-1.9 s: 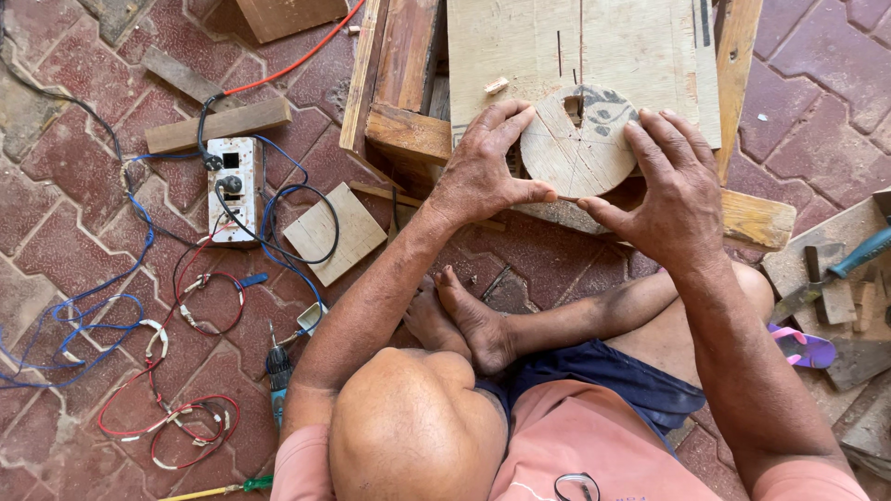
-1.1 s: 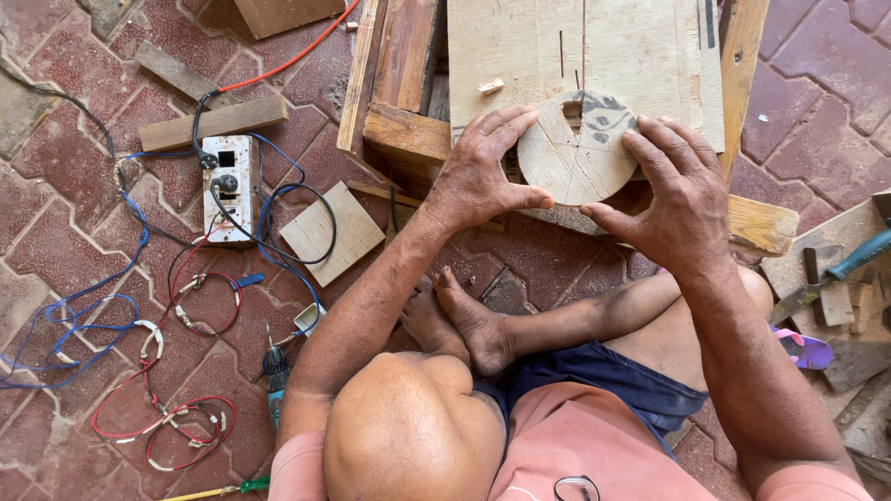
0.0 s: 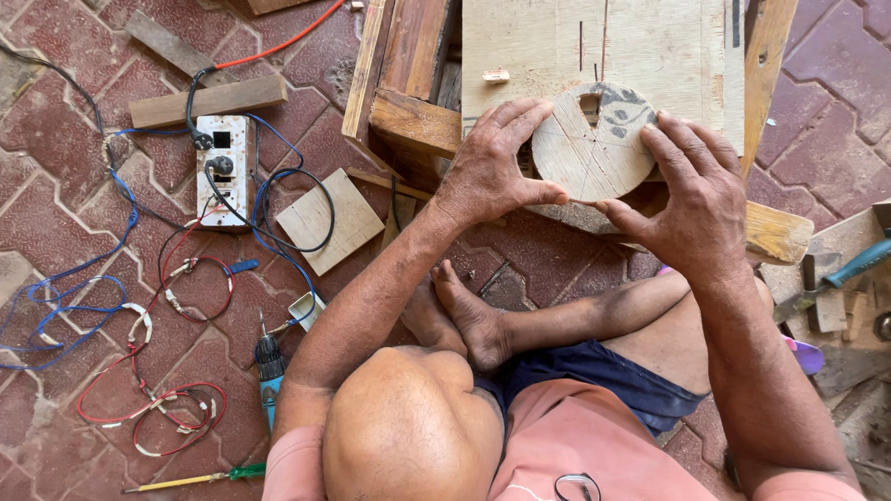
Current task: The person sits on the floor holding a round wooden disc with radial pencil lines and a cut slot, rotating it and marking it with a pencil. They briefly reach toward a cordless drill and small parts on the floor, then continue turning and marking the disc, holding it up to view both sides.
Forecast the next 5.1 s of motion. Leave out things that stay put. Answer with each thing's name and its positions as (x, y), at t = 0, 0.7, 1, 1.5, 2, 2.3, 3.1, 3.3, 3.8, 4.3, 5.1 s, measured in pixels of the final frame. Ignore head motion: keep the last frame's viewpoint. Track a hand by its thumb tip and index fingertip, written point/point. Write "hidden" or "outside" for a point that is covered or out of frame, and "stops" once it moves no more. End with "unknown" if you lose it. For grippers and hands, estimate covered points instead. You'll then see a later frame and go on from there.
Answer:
round wooden disc with slot: (594, 142) (603, 141) (607, 140) (612, 136) (615, 134) (618, 132) (621, 129) (621, 128) (620, 127) (617, 125) (614, 176)
left hand: (563, 206)/(544, 104) (573, 206)/(551, 104) (577, 205)/(558, 103) (582, 199)/(563, 103) (586, 197)/(566, 102) (587, 197)/(567, 101) (592, 193)/(570, 98) (592, 192)/(570, 97) (592, 192)/(569, 97) (591, 191)/(568, 94) (551, 226)/(541, 154)
right hand: (605, 202)/(649, 136) (620, 205)/(661, 137) (626, 203)/(663, 138) (630, 202)/(670, 133) (633, 201)/(675, 132) (631, 201)/(677, 127) (633, 198)/(683, 125) (632, 197)/(682, 121) (633, 195)/(681, 121) (631, 195)/(678, 119) (605, 239)/(701, 195)

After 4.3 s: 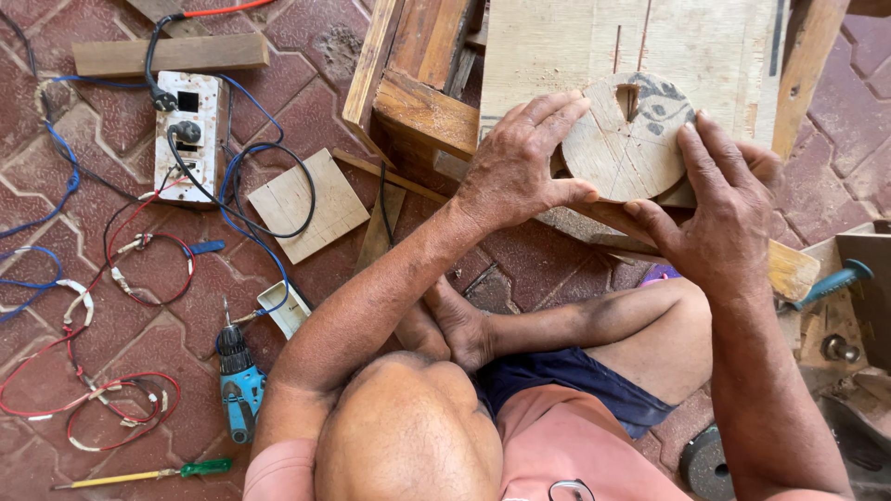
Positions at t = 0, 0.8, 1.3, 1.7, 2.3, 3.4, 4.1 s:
round wooden disc with slot: (628, 136) (628, 194) (503, 290) (495, 287) (486, 286) (487, 289) (475, 283)
left hand: (593, 201)/(583, 98) (557, 237)/(559, 163) (476, 274)/(468, 267) (464, 270)/(457, 265) (460, 268)/(450, 259) (467, 273)/(456, 263) (457, 276)/(458, 259)
right hand: (631, 208)/(690, 139) (605, 253)/(712, 223) (511, 314)/(518, 317) (502, 315)/(503, 322) (490, 319)/(490, 323) (490, 324)/(487, 326) (488, 303)/(492, 291)

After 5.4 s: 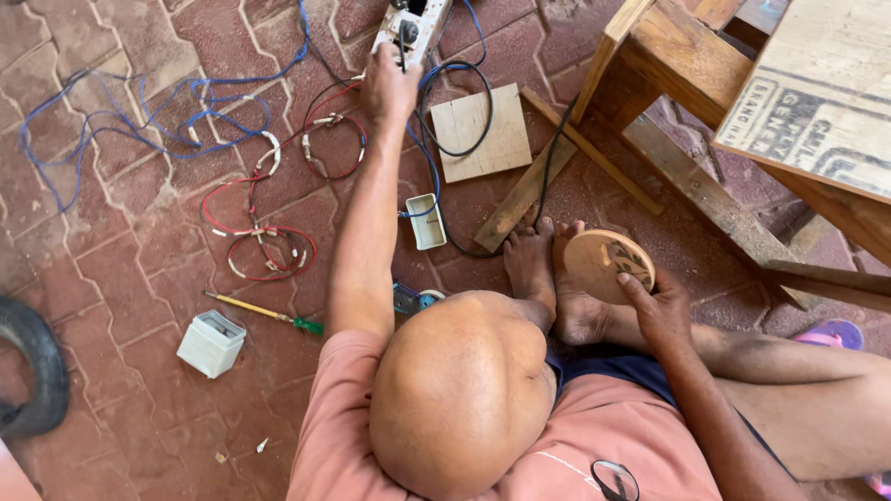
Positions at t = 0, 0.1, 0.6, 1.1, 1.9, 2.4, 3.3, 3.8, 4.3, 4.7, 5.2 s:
round wooden disc with slot: (608, 266) (604, 267) (596, 272) (597, 276) (589, 292) (613, 281) (612, 287) (610, 286) (607, 281) stops
black plug with cord: (406, 33) (406, 35) (486, 93) (473, 91) (473, 91) (473, 91) hidden hidden hidden hidden hidden
left hand: (421, 57)/(402, 45) (413, 46)/(398, 30) (473, 137)/(466, 114) (536, 210)/(543, 202) (557, 271)/(574, 241) (554, 269)/(574, 234) stops
right hand: (623, 277)/(626, 267) (619, 278)/(622, 269) (623, 286)/(620, 273) (626, 295)/(623, 280) (610, 308)/(603, 288) (615, 315)/(615, 301) (614, 318)/(611, 308) (614, 310)/(615, 307) (618, 302)/(630, 293) (612, 306)/(632, 292) (610, 306)/(632, 291)

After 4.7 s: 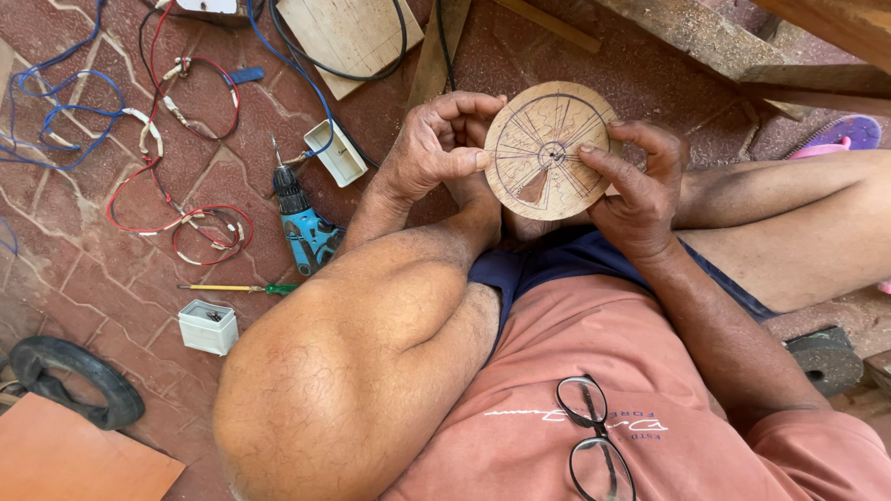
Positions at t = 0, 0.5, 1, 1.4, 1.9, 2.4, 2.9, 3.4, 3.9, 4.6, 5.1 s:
round wooden disc with slot: (553, 150) (551, 151) (550, 150) (549, 150) (550, 151) (550, 148) (540, 135) (541, 156) (552, 127) (557, 118) (561, 121)
left hand: (486, 161)/(500, 104) (485, 161)/(500, 104) (484, 161)/(498, 103) (485, 161)/(498, 104) (483, 162)/(498, 104) (484, 160)/(499, 104) (475, 129)/(487, 90) (485, 123)/(504, 99) (486, 117)/(501, 97) (487, 137)/(502, 108) (489, 140)/(501, 110)
right hand: (572, 172)/(584, 154) (570, 174)/(585, 153) (568, 172)/(586, 149) (568, 173)/(588, 146) (568, 172)/(589, 145) (565, 168)/(604, 122) (592, 179)/(612, 98) (588, 171)/(575, 127) (585, 160)/(587, 122) (583, 156)/(591, 116) (586, 158)/(596, 119)

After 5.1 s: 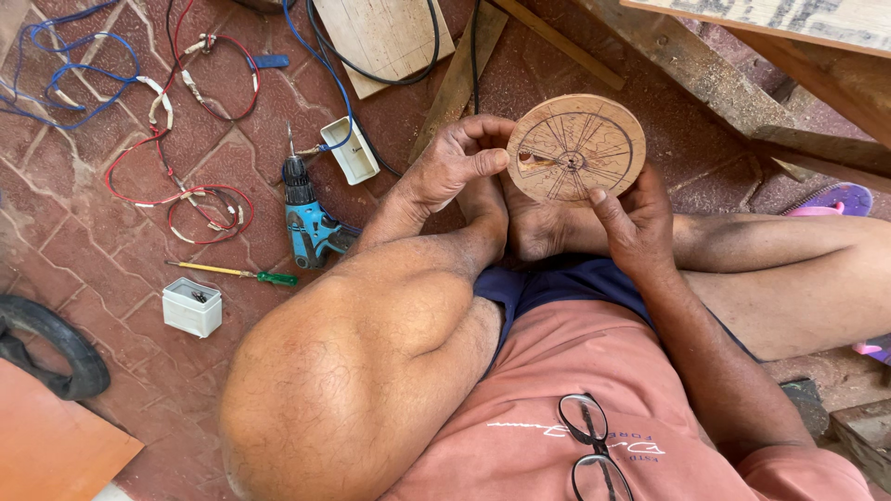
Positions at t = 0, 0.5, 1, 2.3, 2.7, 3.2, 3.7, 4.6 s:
round wooden disc with slot: (576, 150) (579, 153) (577, 151) (575, 143) (575, 143) (576, 145) (586, 149) outside
left hand: (505, 160)/(520, 132) (508, 166)/(524, 137) (512, 167)/(535, 135) (502, 148)/(518, 118) (501, 147)/(514, 120) (503, 153)/(517, 130) (504, 153)/(518, 127) outside
right hand: (596, 190)/(610, 153) (598, 188)/(611, 151) (598, 186)/(600, 150) (592, 187)/(605, 153) (590, 195)/(610, 155) (594, 192)/(610, 153) (598, 201)/(625, 160) (820, 81)/outside

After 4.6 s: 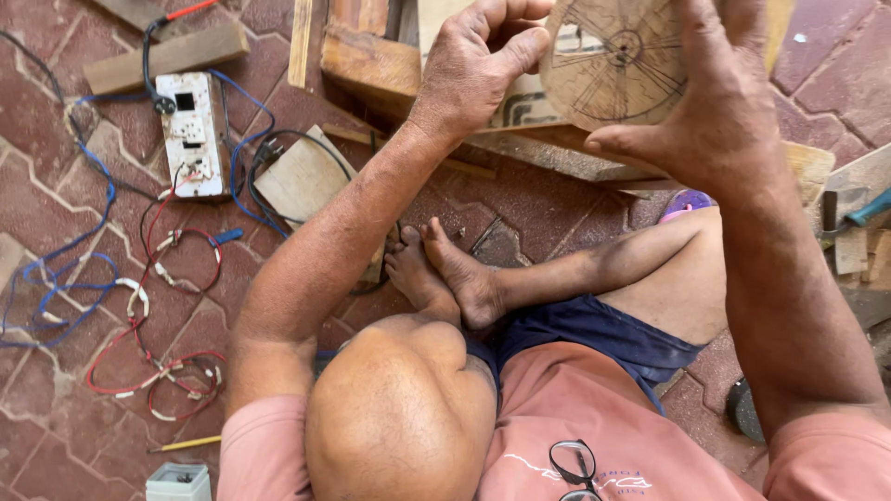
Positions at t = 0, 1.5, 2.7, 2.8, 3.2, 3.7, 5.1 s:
round wooden disc with slot: (620, 53) (610, 55) (595, 66) hidden hidden hidden hidden
black plug with cord: (267, 150) (267, 150) (267, 150) (267, 150) (267, 150) (285, 160) hidden
left hand: (546, 33)/(553, 11) (538, 107)/(530, 64) (436, 133)/(422, 114) (377, 145)/(368, 137) (195, 161)/(197, 162) (304, 169)/(293, 161) (194, 119)/(204, 124)
right hand: (593, 143)/outside (583, 146)/(624, 1) (443, 192)/(381, 223) (429, 216)/(387, 250) (432, 217)/(397, 248) (431, 222)/(400, 256) (435, 194)/(404, 212)

